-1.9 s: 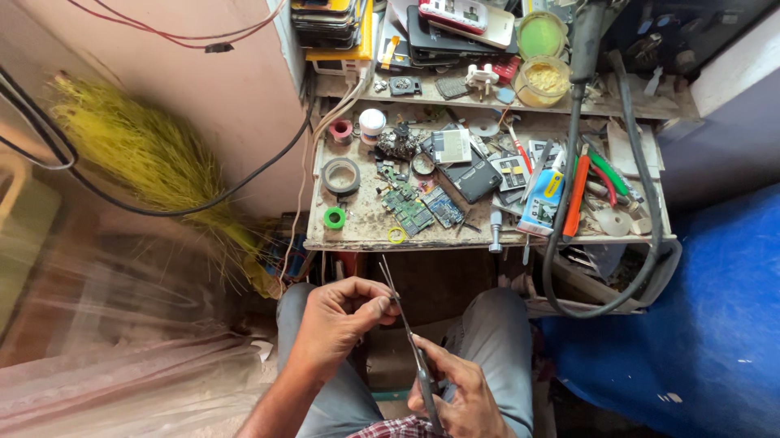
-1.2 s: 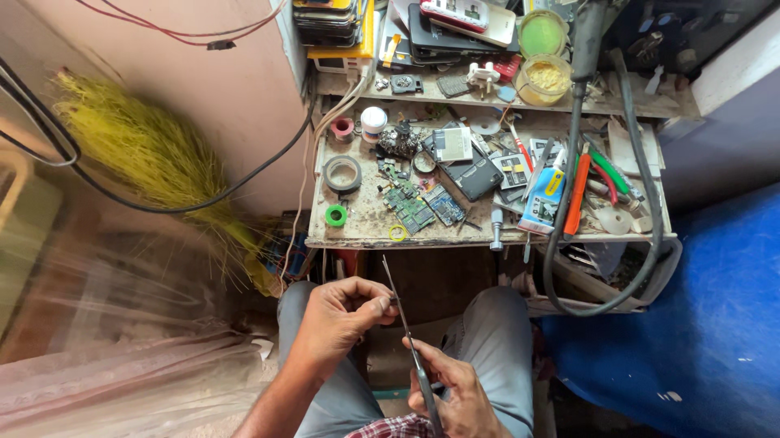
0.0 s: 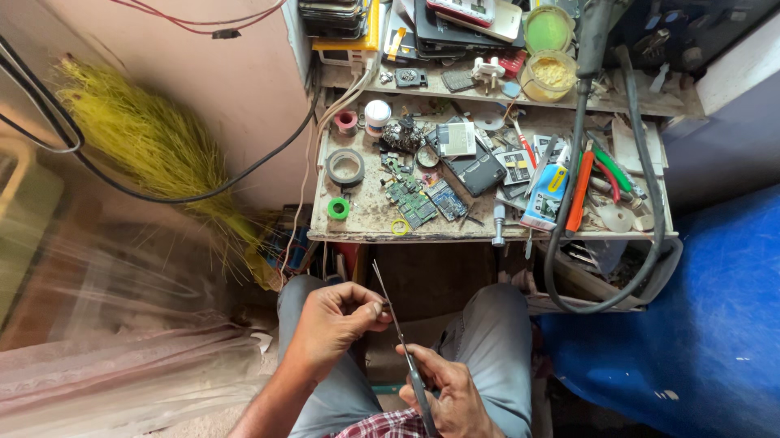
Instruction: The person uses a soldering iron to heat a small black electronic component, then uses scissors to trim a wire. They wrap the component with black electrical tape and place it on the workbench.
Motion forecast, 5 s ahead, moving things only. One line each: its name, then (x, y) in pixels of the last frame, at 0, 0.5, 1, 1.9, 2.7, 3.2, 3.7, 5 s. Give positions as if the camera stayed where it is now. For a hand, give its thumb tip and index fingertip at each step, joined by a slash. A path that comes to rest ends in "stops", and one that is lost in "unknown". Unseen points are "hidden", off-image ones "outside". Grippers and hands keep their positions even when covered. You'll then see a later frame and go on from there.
large dark metal scissors: (409, 363) (438, 365) (445, 330) (414, 354) (418, 353) (419, 354) (419, 359) (414, 363)
small thin black strip: (384, 305) (387, 307) (404, 337) (362, 306) stops
left hand: (377, 305)/(380, 305) (376, 311)/(382, 304) (394, 339)/(388, 299) (367, 315)/(374, 310) (365, 318)/(368, 314) (360, 312)/(369, 308) stops
right hand: (401, 392)/(399, 352) (423, 395)/(426, 348) (416, 344)/(427, 303) (412, 398)/(418, 338) (414, 397)/(425, 333) (421, 392)/(429, 331) (413, 400)/(424, 339) (407, 398)/(425, 341)

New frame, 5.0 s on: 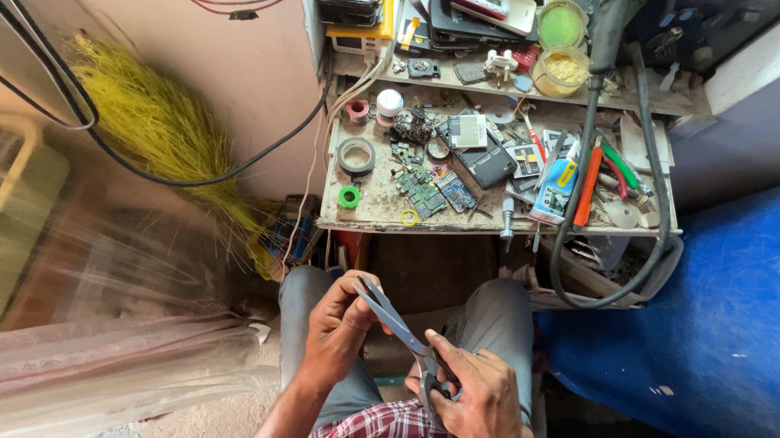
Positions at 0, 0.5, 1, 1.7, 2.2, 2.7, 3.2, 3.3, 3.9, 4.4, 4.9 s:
left hand: (365, 299)/(376, 293) (362, 300)/(370, 292) (358, 298)/(371, 294) (363, 298)/(376, 288) (363, 300)/(374, 293) (367, 300)/(376, 300) (340, 291)/(347, 289) (340, 291)/(347, 288) (337, 294)/(346, 286) (338, 294)/(346, 289) (341, 295)/(351, 290)
right hand: (413, 386)/(432, 330) (409, 383)/(433, 329) (409, 387)/(430, 336) (410, 384)/(428, 330) (406, 381)/(429, 335) (409, 388)/(426, 339) (407, 395)/(428, 345) stops

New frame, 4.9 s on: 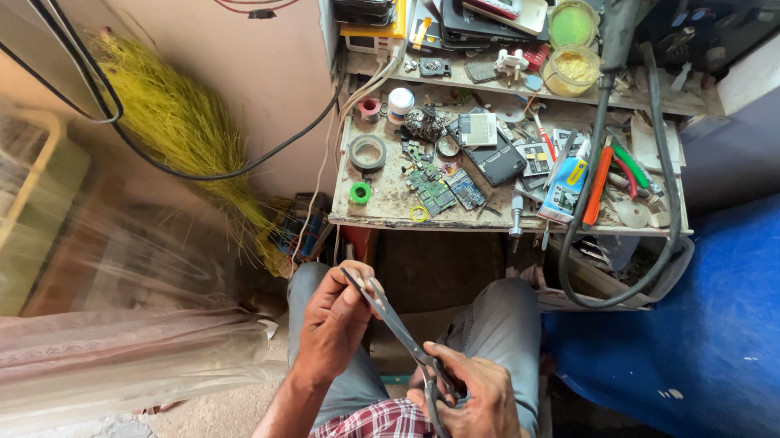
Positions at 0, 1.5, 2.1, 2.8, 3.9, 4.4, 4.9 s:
large dark metal scissors: (419, 355) (447, 303) (450, 293) (434, 317) (419, 349) stops
small thin black strip: (364, 288) (405, 316) (398, 304) (378, 292) (350, 276) stops
left hand: (351, 289)/(361, 285) (395, 325)/(393, 320) (383, 308)/(389, 299) (368, 296)/(377, 293) (348, 288)/(356, 277) stops
right hand: (414, 394)/(431, 346) (419, 314)/(428, 277) (416, 316)/(426, 286) (407, 339)/(418, 300) (408, 380)/(425, 329) (417, 379)/(428, 329) (425, 388)/(432, 335)

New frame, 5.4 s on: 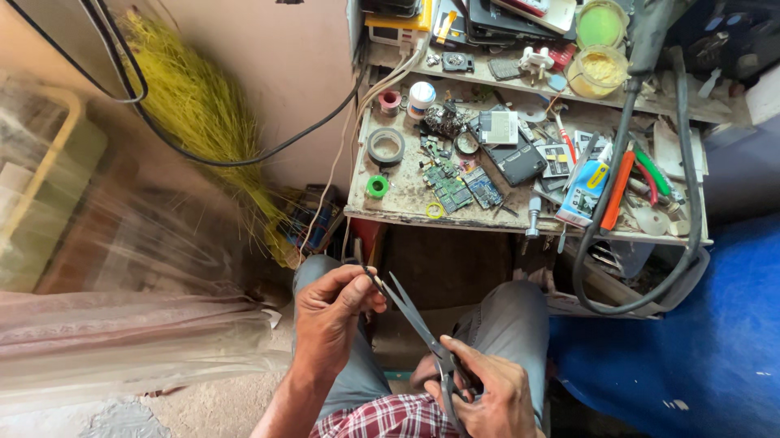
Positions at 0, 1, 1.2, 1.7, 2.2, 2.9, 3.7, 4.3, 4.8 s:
small thin black strip: (370, 274) (373, 278) (373, 277) (378, 285) (382, 291) (381, 296) (381, 295) (390, 305) (383, 299)
left hand: (361, 282)/(368, 272) (370, 290)/(377, 281) (371, 288)/(377, 280) (378, 296)/(385, 293) (378, 300)/(385, 294) (379, 308)/(385, 302) (380, 310)/(386, 306) (380, 308)/(386, 303) (371, 295)/(379, 291)

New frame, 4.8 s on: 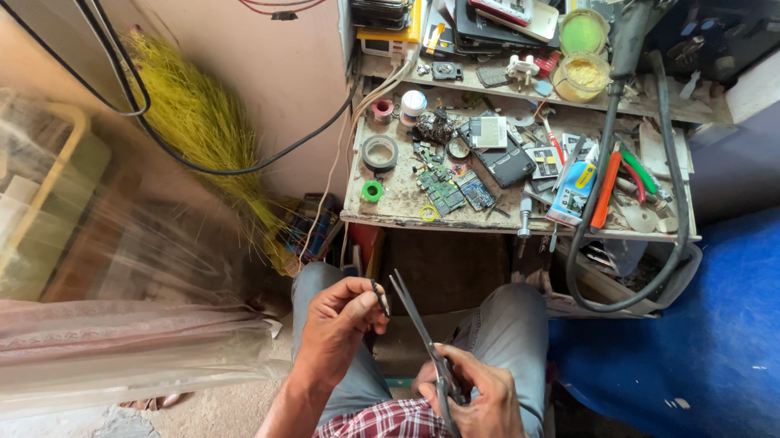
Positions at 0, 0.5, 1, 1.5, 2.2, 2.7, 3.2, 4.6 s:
large dark metal scissors: (435, 358) (459, 343) (461, 343) (468, 342) (777, 187) outside (761, 103) (771, 107)
small thin black strip: (380, 299) (368, 276) (365, 271) (369, 273) (365, 279) (364, 283) (396, 273) (566, 271)
flat silver-white phone battery: (489, 131) (489, 131) (489, 131) (489, 131) (489, 131) (489, 131) (489, 131) (505, 130)
left hand: (368, 296)/(377, 291) (363, 281)/(362, 263) (364, 280)/(359, 250) (359, 284)/(361, 264) (332, 285)/(342, 279) (354, 295)/(359, 276) (384, 288)/(389, 268) (507, 135)/(520, 100)
right hand: (425, 389)/(438, 344) (443, 374)/(455, 335) (445, 373)/(452, 337) (453, 372)/(466, 335) (773, 211)/(749, 207) outside (742, 124)/(772, 122) (567, 284)/(578, 270)

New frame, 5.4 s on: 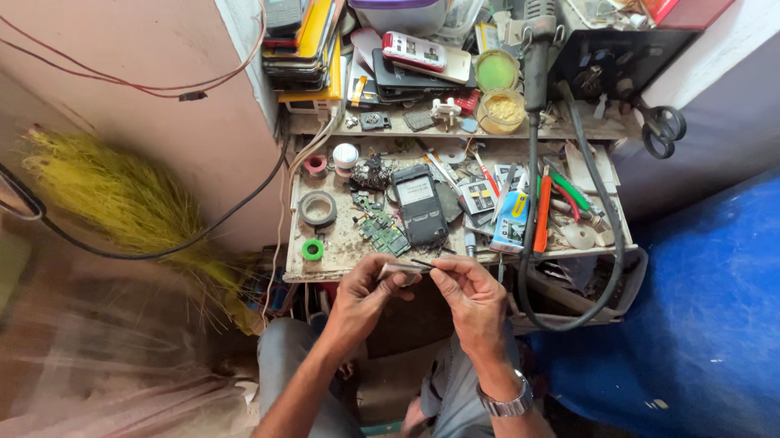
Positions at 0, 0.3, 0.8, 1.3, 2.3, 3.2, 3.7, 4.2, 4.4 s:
small thin black strip: (422, 264) (407, 273) (398, 296) (391, 304) (384, 311) (384, 313) (382, 320) stops
flat silver-white phone battery: (400, 271) (401, 280) (391, 301) (386, 309) (380, 318) (381, 320) (381, 326) stops
left hand: (403, 276)/(407, 268) (401, 285)/(411, 271) (400, 305)/(410, 292) (392, 312)/(402, 301) (387, 319)/(392, 306) (384, 320)/(390, 308) (388, 327)/(392, 316) stops
right hand: (437, 276)/(437, 264) (430, 287)/(431, 278) (417, 307)/(416, 296) (410, 318)/(407, 306) (407, 325)/(407, 312) (404, 330)/(406, 309) (404, 329)/(406, 317) (406, 336)/(409, 324) (405, 336)/(411, 318)

